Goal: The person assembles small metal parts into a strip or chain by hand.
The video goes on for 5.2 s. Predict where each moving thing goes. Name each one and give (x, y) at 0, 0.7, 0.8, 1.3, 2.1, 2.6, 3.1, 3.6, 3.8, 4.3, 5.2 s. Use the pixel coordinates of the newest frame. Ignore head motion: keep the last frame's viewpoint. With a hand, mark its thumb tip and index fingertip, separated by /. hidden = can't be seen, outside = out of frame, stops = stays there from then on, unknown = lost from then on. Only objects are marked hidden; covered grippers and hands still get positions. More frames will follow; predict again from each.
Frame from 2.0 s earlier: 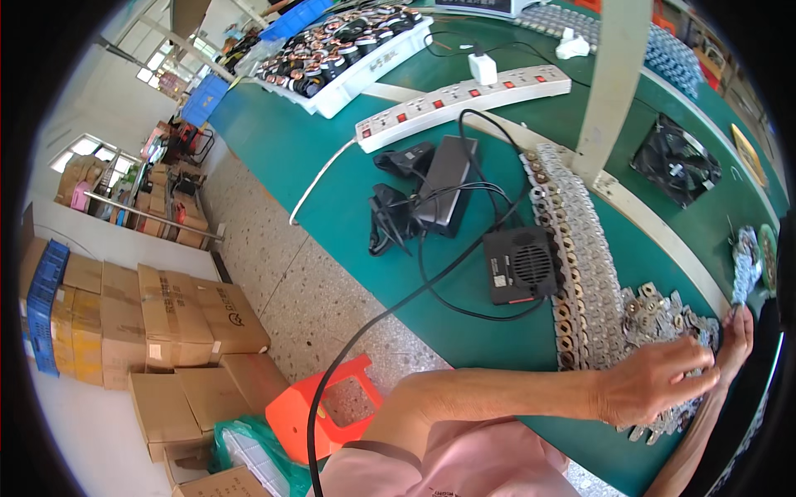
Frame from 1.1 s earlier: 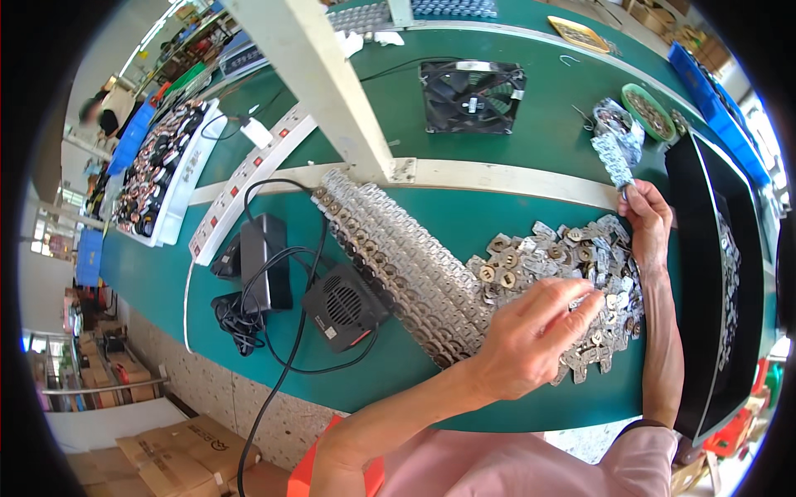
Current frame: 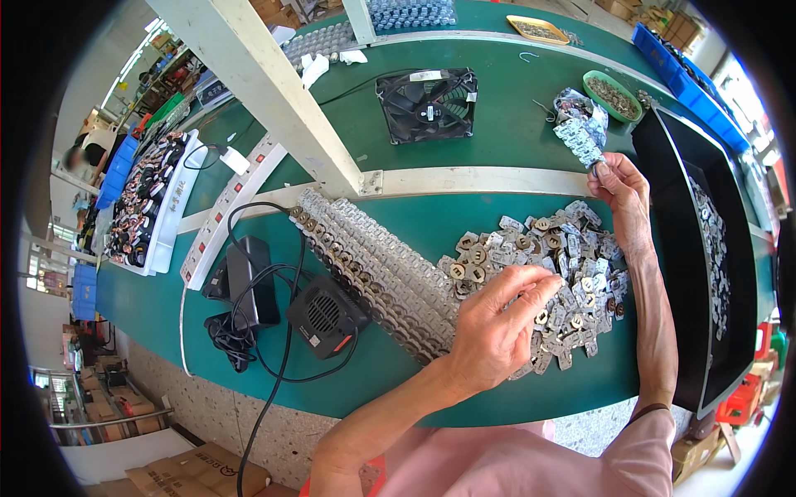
strip of small silver-white circuit boards: (580, 142) (462, 21) (421, 69) (435, 61) (443, 228) (440, 229) (446, 235) stops
silver coin cell battery: (598, 169) (541, 115) (531, 107) (476, 71) (493, 230) (501, 224) (498, 245) (493, 243) (497, 232) hidden hidden
left hand: (523, 303)/(558, 279) (530, 290)/(552, 274) (523, 288)/(548, 270) (520, 286)/(547, 265) (450, 221)/(466, 212) (445, 221)/(461, 214) (454, 229)/(472, 224) (455, 227)/(466, 222) (462, 232)/(464, 220) (466, 231)/(469, 216) (472, 234)/(472, 221)
right hand: (600, 164)/(596, 164) (518, 37)/(511, 37) (471, 69)/(471, 60) (478, 71)/(479, 67) (495, 229)/(489, 231) (506, 234)/(496, 227) (502, 249)/(494, 243) (498, 248)/(489, 244) (499, 236)/(489, 235) (501, 228)/(493, 232) (496, 232)/(487, 233)

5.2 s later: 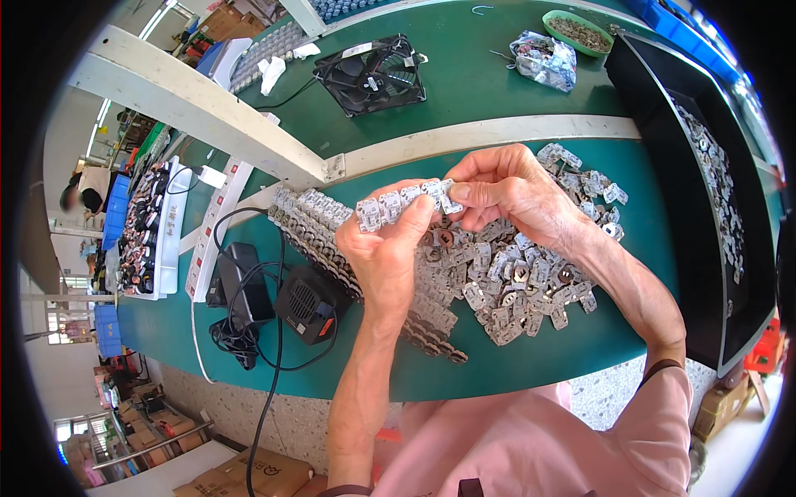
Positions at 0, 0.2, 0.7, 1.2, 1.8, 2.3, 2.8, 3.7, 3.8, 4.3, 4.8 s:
strip of small silver-white circuit boards: (404, 205) (400, 202) (408, 207) (397, 218) (412, 220) (409, 206) (408, 206) (418, 202) (414, 202) (416, 199) (419, 206)
silver coin cell battery: hidden hidden hidden hidden hidden (468, 176) (455, 198) hidden hidden hidden hidden
left hand: (426, 199)/(425, 185) (422, 194)/(420, 180) (427, 201)/(426, 188) (427, 205)/(427, 200) (446, 211)/(443, 215) (435, 202)/(433, 196) (414, 194)/(424, 187) (412, 195)/(422, 187) (410, 195)/(422, 190) (413, 194)/(422, 184) (427, 204)/(432, 187)
right hand: (453, 192)/(448, 195) (454, 189)/(451, 188) (458, 190)/(453, 194) (457, 193)/(459, 194) (466, 187)/(468, 193) (468, 168)/(469, 172) (458, 197)/(457, 198) (460, 192)/(459, 194) (452, 192)/(451, 195) (458, 184)/(457, 189) (458, 191)/(458, 194)

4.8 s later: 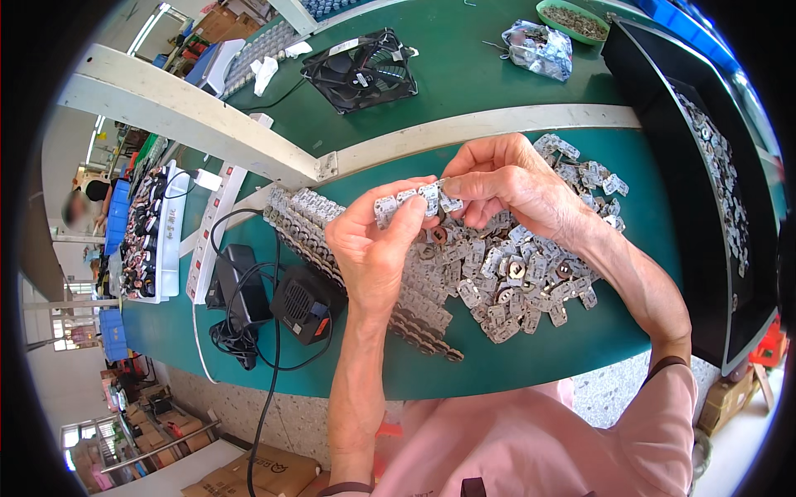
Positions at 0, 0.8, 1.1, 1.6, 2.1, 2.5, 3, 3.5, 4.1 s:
strip of small silver-white circuit boards: (409, 203) (411, 205) (411, 202) (412, 204) (399, 220) (411, 229) (422, 234) (413, 208) (413, 212)
silver coin cell battery: hidden hidden hidden hidden hidden hidden (456, 163) (445, 195) hidden
left hand: (417, 200)/(422, 183) (421, 202)/(423, 187) (419, 198)/(421, 182) (419, 198)/(421, 186) (418, 200)/(424, 204) (436, 209)/(433, 211) (451, 225)/(446, 210) (413, 197)/(420, 191) (419, 197)/(427, 193)
right hand: (449, 187)/(450, 189) (453, 190)/(449, 194) (449, 189)/(448, 192) (448, 188)/(449, 187) (449, 189)/(449, 190) (445, 199)/(450, 202) (459, 155)/(461, 160) (450, 190)/(449, 194) (441, 208)/(441, 205)

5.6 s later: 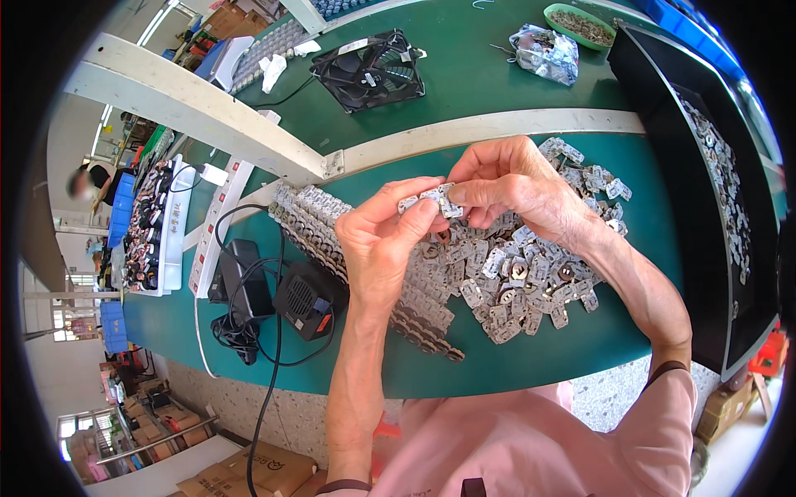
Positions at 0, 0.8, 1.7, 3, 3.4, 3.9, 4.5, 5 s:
strip of small silver-white circuit boards: (429, 203) (429, 203) (435, 203) (441, 208) (432, 204) (431, 220) (426, 209) (435, 219)
silver coin cell battery: hidden hidden hidden hidden (471, 189) (464, 173) (451, 202) (453, 217)
left hand: (432, 202)/(438, 183) (432, 200)/(436, 185) (438, 204)/(438, 193) (460, 212)/(454, 196) (425, 204)/(429, 199) (440, 216)/(443, 197) (421, 201)/(430, 189) (432, 211)/(436, 197)
right hand: (454, 196)/(454, 194) (453, 197)/(454, 197) (459, 192)/(459, 192) (484, 193)/(489, 196) (477, 175)/(485, 182) (469, 167)/(471, 169) (456, 200)/(457, 201) (453, 216)/(455, 212)

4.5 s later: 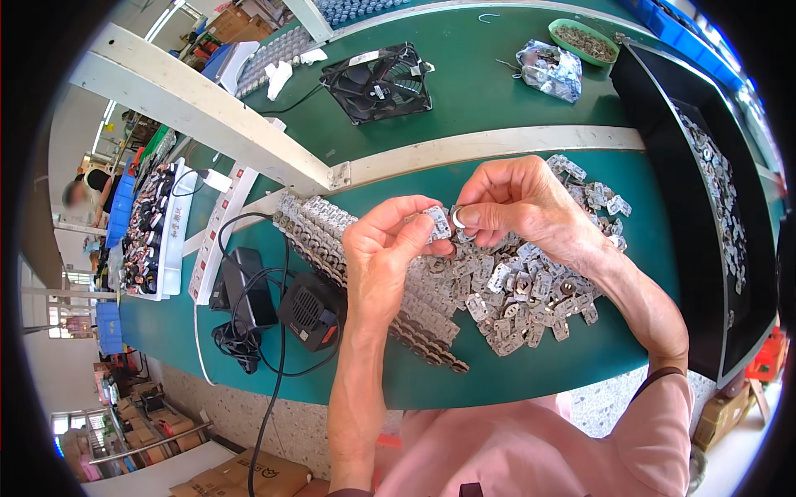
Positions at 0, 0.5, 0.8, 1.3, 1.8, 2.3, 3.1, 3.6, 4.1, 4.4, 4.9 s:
strip of small silver-white circuit boards: (434, 224) (442, 233) (443, 233) (445, 227) (446, 232) (445, 215) (449, 223) (447, 216) (452, 223) (455, 221) (446, 234)
left hand: (430, 216)/(438, 205) (440, 226)/(444, 212) (443, 227)/(442, 205) (434, 217)/(440, 208) (425, 219)/(438, 215) (435, 218)/(436, 197) (438, 227)/(438, 208) (430, 216)/(432, 198) (439, 225)/(440, 210) stops
right hand: (464, 216)/(465, 217) (460, 231)/(461, 228) (455, 233)/(458, 230) (457, 221)/(459, 221) (457, 222)/(455, 226) (462, 211)/(460, 212) (457, 218)/(454, 220) (458, 211)/(455, 213) stops

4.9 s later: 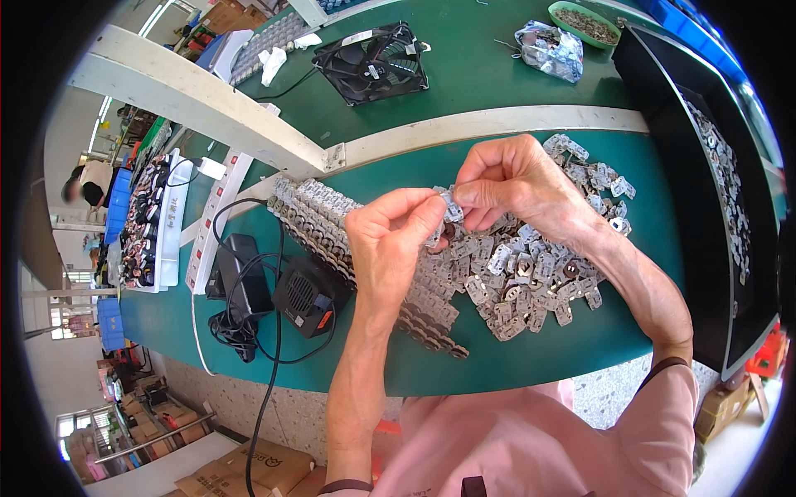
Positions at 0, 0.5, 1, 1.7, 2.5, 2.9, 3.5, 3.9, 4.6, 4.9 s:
strip of small silver-white circuit boards: (444, 214) (435, 205) (438, 204) (436, 208) (449, 205) (453, 208) (453, 201) (455, 191) (457, 197) (463, 204)
silver coin cell battery: hidden (462, 173) (452, 203) hidden hidden hidden hidden hidden hidden hidden
left hand: (436, 198)/(437, 195) (432, 197)/(432, 181) (432, 201)/(432, 179) (426, 209)/(425, 188) (435, 200)/(436, 178) (437, 202)/(444, 187) (440, 197)/(443, 181) (447, 209)/(439, 192) (456, 213)/(450, 179) (464, 224)/(457, 183)
right hand: (460, 190)/(461, 196) (465, 166)/(468, 173) (453, 197)/(456, 203) (451, 209)/(452, 210) (457, 199)/(458, 201) (455, 198)/(458, 199) (457, 193)/(459, 194) (460, 184)/(462, 187) (463, 182)/(466, 190) (468, 187)/(469, 199)

